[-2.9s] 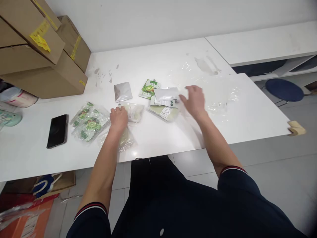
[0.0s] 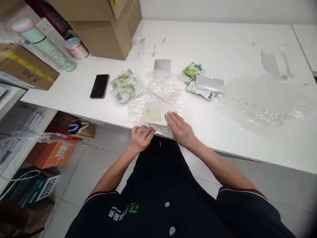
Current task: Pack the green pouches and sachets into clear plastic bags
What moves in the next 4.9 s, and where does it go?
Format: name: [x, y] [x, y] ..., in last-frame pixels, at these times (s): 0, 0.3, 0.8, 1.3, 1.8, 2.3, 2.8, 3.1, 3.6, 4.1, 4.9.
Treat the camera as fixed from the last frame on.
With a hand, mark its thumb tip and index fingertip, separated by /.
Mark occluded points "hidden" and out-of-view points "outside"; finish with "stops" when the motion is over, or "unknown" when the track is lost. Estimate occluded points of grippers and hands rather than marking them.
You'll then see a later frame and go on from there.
pale green sachet with white label: [156, 116] [155, 119] [158, 118] [159, 120] [159, 111] [156, 108] [157, 105] [167, 111] [168, 109] [170, 113] [173, 113]
clear plastic bag: [158, 102] [157, 105] [159, 104] [159, 104] [159, 97] [153, 95] [155, 95] [167, 111] [169, 109] [172, 114] [175, 109]
left hand: [153, 133]/[155, 131] [150, 132]/[150, 132] [151, 127]/[152, 119] [148, 126]/[151, 124] [145, 112]/[145, 108] [143, 107]/[144, 105] [150, 116]/[147, 106] [150, 112]/[150, 109] [154, 106]/[157, 103] [164, 107]/[165, 104] [169, 121]/[174, 112]
right hand: [173, 125]/[164, 115] [168, 133]/[162, 121] [167, 139]/[163, 123] [171, 137]/[169, 117] [174, 112]/[171, 113] [167, 100]/[168, 94] [175, 105]/[166, 102] [183, 110]/[180, 115] [179, 107]/[182, 97] [182, 116]/[191, 114] [179, 121]/[185, 116]

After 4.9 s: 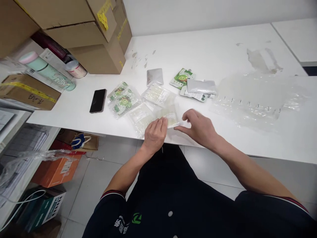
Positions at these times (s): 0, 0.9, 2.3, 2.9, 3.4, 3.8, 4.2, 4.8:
pale green sachet with white label: [167, 119] [168, 106] [170, 108] stops
silver foil sachet: [202, 87] [202, 87] hidden [197, 85] [195, 82] [197, 78] [240, 47] [168, 124]
clear plastic bag: [167, 116] [169, 102] [177, 115] stops
clear plastic bag: hidden hidden [197, 84] [165, 108] [150, 72] [175, 112] stops
left hand: [165, 127]/[169, 118] [158, 122]/[165, 116] [170, 108]/[151, 80] [139, 111]/[144, 108] [131, 80]/[129, 69] [166, 128]/[170, 124] [164, 134]/[172, 129] [164, 136]/[166, 138]
right hand: [174, 126]/[179, 121] [169, 128]/[166, 118] [210, 104]/[200, 99] [200, 94]/[200, 88] [207, 93]/[201, 88] [204, 86]/[203, 84] [238, 60]/[234, 63] [178, 133]/[172, 124]

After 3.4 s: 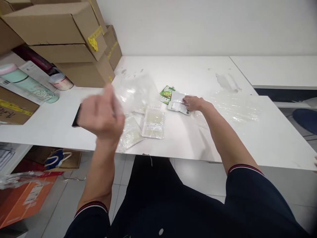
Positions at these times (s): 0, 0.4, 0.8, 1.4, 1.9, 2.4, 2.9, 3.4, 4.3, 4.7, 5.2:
silver foil sachet: [178, 99] [179, 95] [208, 74] [155, 137] [158, 139] [165, 122] [163, 122] [167, 131] [167, 122] [170, 124] [171, 125]
clear plastic bag: [135, 94] [161, 126] [161, 127] [161, 125] [162, 127] [166, 115] [167, 113] [167, 120] [167, 121] [170, 123] [172, 123]
left hand: [116, 100]/[115, 90] [154, 142]/[157, 137] [152, 148]/[159, 143] [152, 150]/[154, 151] [154, 148]/[154, 151] [155, 118]/[156, 116] [151, 127]/[158, 119] [148, 128]/[159, 127] [172, 113]/[165, 113] [173, 114]/[169, 115] [178, 115]/[172, 117]
right hand: [188, 108]/[183, 103] [186, 102]/[185, 100] [208, 84]/[206, 85] [164, 146]/[159, 138] [164, 158]/[161, 142] [175, 123]/[172, 124] [171, 118]/[174, 114] [181, 138]/[174, 130] [178, 118]/[180, 120] [180, 116]/[185, 113] [188, 107]/[184, 117]

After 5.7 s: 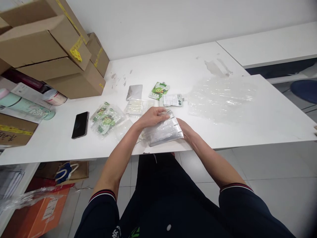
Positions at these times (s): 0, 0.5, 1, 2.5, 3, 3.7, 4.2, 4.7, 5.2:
silver foil sachet: [164, 130] [174, 128] [173, 126] [167, 126] stops
green kiwi pouch with white back: [172, 100] [172, 100] [172, 100] [171, 99] [175, 87] [155, 128] [155, 129] [157, 117] [158, 113]
clear plastic bag: [164, 129] [173, 127] [171, 127] [170, 131] stops
clear plastic bag: hidden hidden hidden [140, 65] [147, 107] [148, 119] [148, 118] [151, 109] [155, 106]
left hand: [171, 117]/[170, 117] [166, 116]/[164, 116] [166, 121]/[169, 119] [122, 79]/[123, 76] [146, 132]/[153, 127] [149, 138]/[150, 139] [150, 139]/[150, 142] [147, 116]/[144, 119] [153, 119]/[151, 114]
right hand: [167, 118]/[168, 122] [174, 111]/[174, 114] [185, 97]/[184, 99] [177, 101]/[175, 92] [181, 90]/[182, 92] [164, 132]/[156, 127] [161, 141]/[156, 130] [167, 117]/[167, 120] [163, 105]/[168, 111]

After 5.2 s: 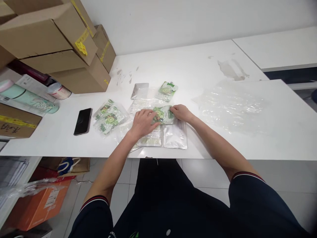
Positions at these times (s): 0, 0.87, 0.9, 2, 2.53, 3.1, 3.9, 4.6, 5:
green kiwi pouch with white back: [164, 115] [167, 112] [167, 112] [166, 95] [167, 95] [172, 101] [185, 140] [167, 115] [167, 116]
clear plastic bag: [161, 108] [164, 105] [164, 105] [162, 94] [163, 93] [170, 95] [186, 141] [167, 115] [168, 116]
left hand: [159, 121]/[157, 116] [158, 116]/[162, 110] [157, 116]/[163, 110] [161, 112]/[166, 106] [160, 113]/[167, 108] [152, 102]/[157, 87] [178, 138]/[182, 123] [159, 108]/[162, 107] [160, 108]/[162, 106]
right hand: [170, 107]/[175, 113] [172, 104]/[177, 112] [172, 104]/[177, 112] [174, 96]/[177, 96] [171, 95]/[176, 94] [182, 97]/[185, 103] [193, 137]/[185, 123] [174, 116]/[174, 113] [229, 114]/[226, 112]

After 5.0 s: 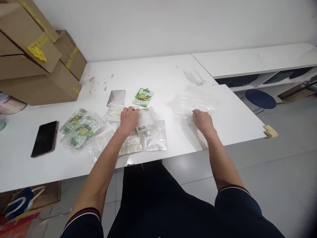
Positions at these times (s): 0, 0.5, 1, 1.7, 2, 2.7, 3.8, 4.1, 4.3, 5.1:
green kiwi spout pouch: [143, 97] [143, 97] [144, 97] [114, 86] [101, 106] [166, 116] [165, 122] [165, 123] [164, 124] [162, 130]
clear plastic bag: [195, 104] [193, 104] [203, 59] [172, 63] [151, 123] [145, 125] [139, 110] [140, 114] [142, 113] [149, 115]
left hand: [137, 114]/[140, 111] [140, 113]/[142, 112] [143, 100]/[133, 96] [107, 81]/[104, 88] [88, 105]/[86, 112] [145, 117]/[142, 115] [141, 99]/[136, 102] [156, 150]/[154, 145] [159, 151]/[153, 145] [153, 143]/[157, 135]
right hand: [195, 113]/[193, 112] [184, 122]/[181, 117] [207, 75]/[198, 73] [187, 70]/[177, 67] [144, 135]/[138, 134] [174, 112]/[173, 112] [171, 115]/[173, 116] [172, 114]/[171, 116] [172, 115]/[171, 117] [167, 126]/[174, 130]

